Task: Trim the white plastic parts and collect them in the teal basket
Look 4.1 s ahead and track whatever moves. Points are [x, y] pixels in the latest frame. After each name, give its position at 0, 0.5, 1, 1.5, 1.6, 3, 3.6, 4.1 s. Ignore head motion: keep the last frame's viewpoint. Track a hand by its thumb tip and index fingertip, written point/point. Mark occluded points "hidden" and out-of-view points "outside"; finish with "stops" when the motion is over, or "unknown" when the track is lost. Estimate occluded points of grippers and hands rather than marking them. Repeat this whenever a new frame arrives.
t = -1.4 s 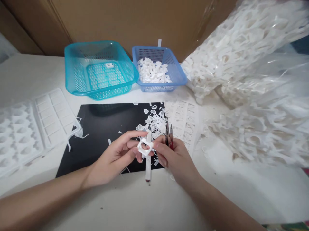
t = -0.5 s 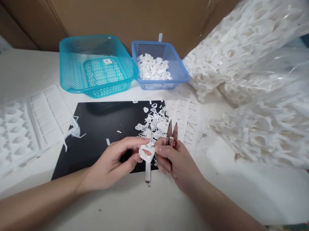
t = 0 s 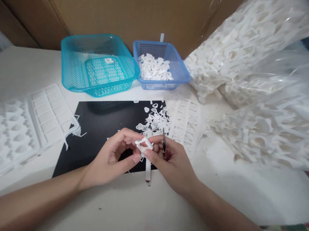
white plastic square part with heart-shaped hole: [144, 145] [145, 152] [147, 164] [143, 149] stops
red-handled thread snips: [165, 146] [163, 147] [162, 146] [166, 153] [166, 151] [163, 157] stops
left hand: [140, 153]/[145, 140] [143, 152]/[148, 134] [145, 166]/[155, 161] [144, 152]/[150, 143] [144, 152]/[149, 145] stops
right hand: [145, 150]/[146, 149] [149, 144]/[149, 146] [150, 144]/[150, 144] [152, 155]/[157, 147] [153, 153]/[159, 146] [154, 152]/[161, 156] [158, 152]/[163, 156] [158, 153]/[163, 157]

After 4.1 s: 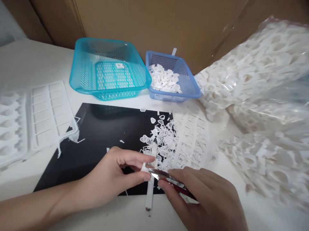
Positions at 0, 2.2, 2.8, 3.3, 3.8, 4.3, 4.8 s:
left hand: [150, 175]/[158, 165] [150, 168]/[155, 157] [150, 172]/[155, 159] stops

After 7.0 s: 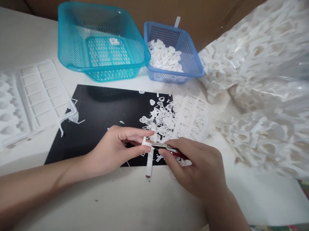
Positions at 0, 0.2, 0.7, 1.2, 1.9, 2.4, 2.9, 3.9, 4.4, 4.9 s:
right hand: [164, 147]/[168, 149] [161, 148]/[165, 146] [159, 146]/[165, 148] [162, 145]/[168, 145] [160, 149]/[166, 145] [162, 148]/[166, 146] [161, 147]/[165, 145] [160, 147]/[165, 145] [160, 148]/[164, 147] [166, 146]/[172, 143]

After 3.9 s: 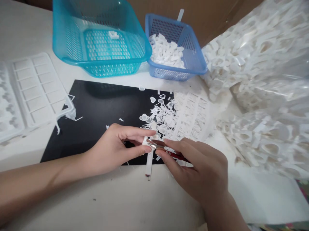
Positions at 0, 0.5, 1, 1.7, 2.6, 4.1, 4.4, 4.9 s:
red-handled thread snips: [169, 151] [168, 151] [175, 148] [184, 145] [169, 151] [202, 135] [174, 139] [173, 141]
left hand: [150, 148]/[159, 134] [150, 149]/[159, 136] [151, 147]/[158, 139] [148, 141]/[152, 133] [149, 146]/[159, 135] [149, 142]/[158, 127] [150, 146]/[156, 132] [151, 144]/[157, 135]
right hand: [160, 146]/[166, 144] [160, 147]/[165, 146] [166, 145]/[173, 142] [173, 143]/[176, 141] [161, 148]/[165, 145] [186, 139]/[183, 132] [155, 142]/[156, 144] [154, 142]/[157, 145]

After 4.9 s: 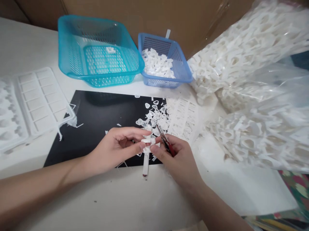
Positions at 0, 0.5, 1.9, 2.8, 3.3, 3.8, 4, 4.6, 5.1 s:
white plastic square part with heart-shaped hole: [148, 144] [150, 149] [150, 147] [147, 147] [145, 141] [95, 64] stops
red-handled thread snips: [165, 141] [165, 137] [170, 136] [168, 139] [171, 137] [171, 138] [173, 139] [188, 126] [167, 126]
left hand: [147, 144]/[152, 136] [146, 145]/[154, 141] [144, 148]/[150, 137] [145, 154]/[148, 140] [144, 151]/[146, 135] [101, 76]/[100, 56] [99, 62]/[95, 42] [171, 55]/[169, 52] [134, 124]/[135, 118]
right hand: [149, 142]/[152, 145] [153, 142]/[158, 152] [159, 139]/[166, 152] [153, 147]/[155, 150] [157, 143]/[155, 145] [156, 144]/[156, 147] [158, 144]/[157, 147] [180, 127]/[169, 134] [148, 132]/[150, 125]

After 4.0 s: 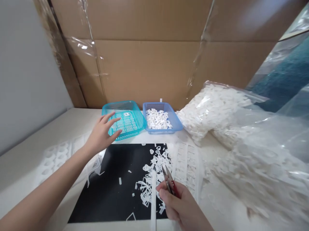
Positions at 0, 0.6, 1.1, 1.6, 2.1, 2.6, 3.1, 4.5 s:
white plastic square part with heart-shaped hole: hidden hidden [139, 173] [132, 179] [134, 183] [135, 185] [135, 189] [137, 191]
red-handled thread snips: [169, 182] [180, 169] [164, 170] [151, 168] [150, 177] [150, 174] [148, 175] [148, 180]
left hand: [122, 129]/[121, 119] [164, 115]/[163, 113] [140, 170]/[142, 164] [134, 188]/[137, 171] [131, 184]/[136, 176] [133, 188]/[131, 183] [133, 189]/[134, 180] [133, 187]/[130, 192]
right hand: [157, 185]/[160, 192] [170, 171]/[168, 178] [150, 176]/[153, 170] [143, 169]/[141, 174] [138, 182]/[138, 185] [138, 180]/[140, 183] [138, 178]/[149, 190] [138, 186]/[140, 190]

